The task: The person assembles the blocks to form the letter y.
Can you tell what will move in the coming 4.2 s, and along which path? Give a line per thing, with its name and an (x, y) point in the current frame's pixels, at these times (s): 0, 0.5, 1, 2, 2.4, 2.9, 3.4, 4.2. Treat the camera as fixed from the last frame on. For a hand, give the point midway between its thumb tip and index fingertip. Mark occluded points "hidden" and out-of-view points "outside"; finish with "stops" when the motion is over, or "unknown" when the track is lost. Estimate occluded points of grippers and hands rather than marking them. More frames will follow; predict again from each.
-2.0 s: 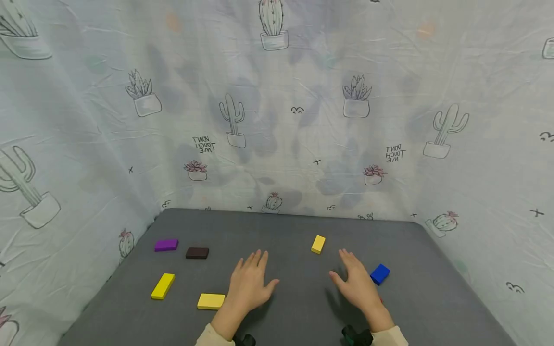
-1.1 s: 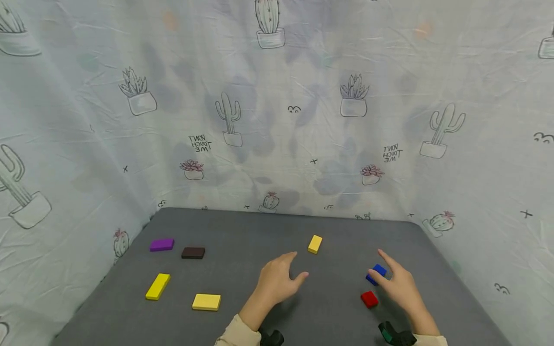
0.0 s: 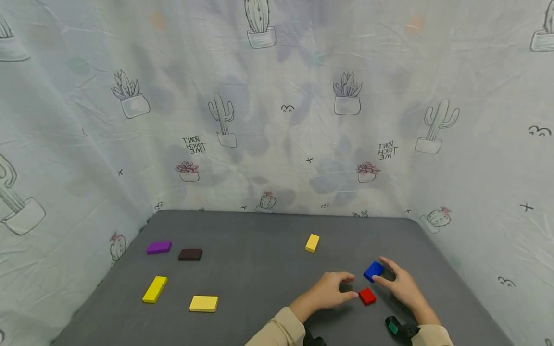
red square block: (367, 296) (367, 296) (366, 296) (365, 294) (363, 291) (359, 288) (337, 281) (311, 277)
blue block: (373, 271) (372, 271) (372, 271) (373, 270) (374, 269) (373, 268) (355, 267) (326, 260)
left hand: (357, 290) (368, 297) (369, 299) (368, 298) (366, 295) (360, 292) (337, 283) (312, 279)
right hand: (375, 269) (371, 272) (371, 272) (373, 272) (375, 271) (373, 270) (354, 268) (325, 262)

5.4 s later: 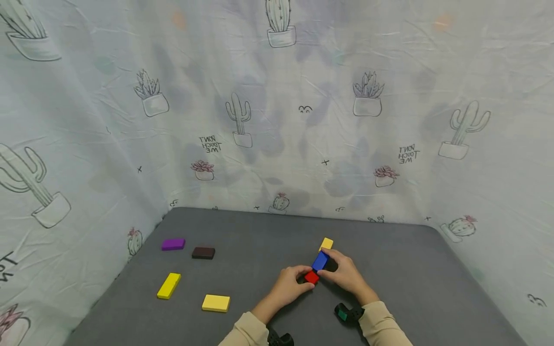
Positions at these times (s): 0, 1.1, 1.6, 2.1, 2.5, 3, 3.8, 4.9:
left hand: (312, 280) (311, 279) (311, 279) (313, 277) (314, 276) (314, 274) (314, 272) (287, 264)

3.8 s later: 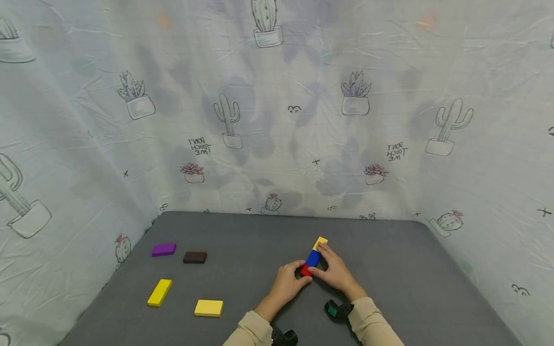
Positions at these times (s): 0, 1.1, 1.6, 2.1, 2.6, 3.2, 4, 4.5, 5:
wide pale yellow block: (209, 308) (209, 308) (209, 308) (209, 308) (209, 308) (210, 308) (211, 307) (212, 302) (220, 297)
left hand: (307, 272) (280, 265) (246, 272) (218, 285) (207, 303) (210, 307) (209, 308) (207, 303) (216, 297)

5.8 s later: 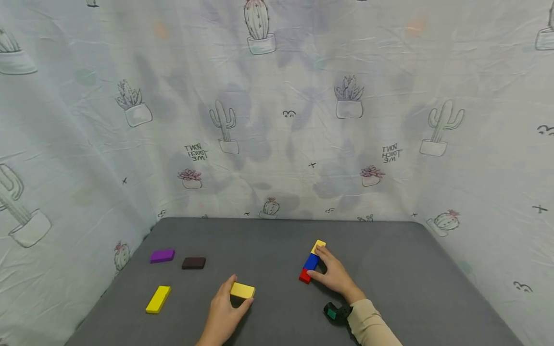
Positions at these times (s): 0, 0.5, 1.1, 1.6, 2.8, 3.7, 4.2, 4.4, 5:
wide pale yellow block: (242, 290) (260, 282) (274, 275) (284, 270) (294, 269) stops
left hand: (241, 290) (258, 281) (273, 274) (283, 269) (292, 268) (282, 269) (263, 266) (247, 266) (197, 272)

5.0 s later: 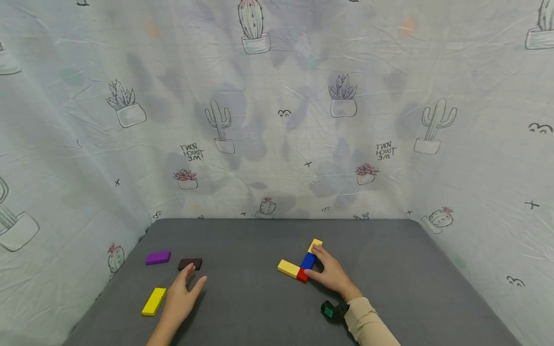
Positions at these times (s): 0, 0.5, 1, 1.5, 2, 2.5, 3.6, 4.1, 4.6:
long bright yellow block: (154, 301) (154, 301) (154, 301) (154, 301) (155, 300) (156, 301) (165, 289) (176, 283) (191, 275)
left hand: (194, 272) (163, 280) (147, 292) (153, 297) (154, 299) (155, 299) (164, 287) (175, 282) (190, 275)

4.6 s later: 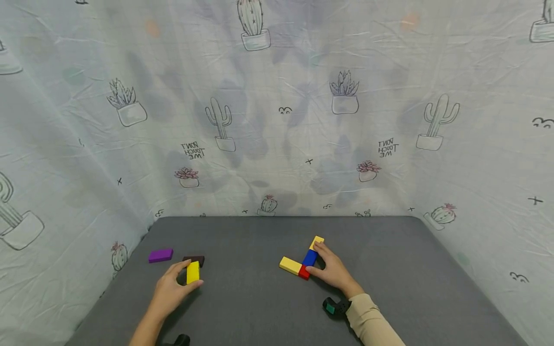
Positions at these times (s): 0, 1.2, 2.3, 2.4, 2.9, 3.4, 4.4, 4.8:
long bright yellow block: (193, 273) (246, 259) (267, 253) (268, 252) (270, 250) (272, 250) stops
left hand: (192, 273) (246, 259) (266, 252) (267, 251) (270, 249) (271, 251) stops

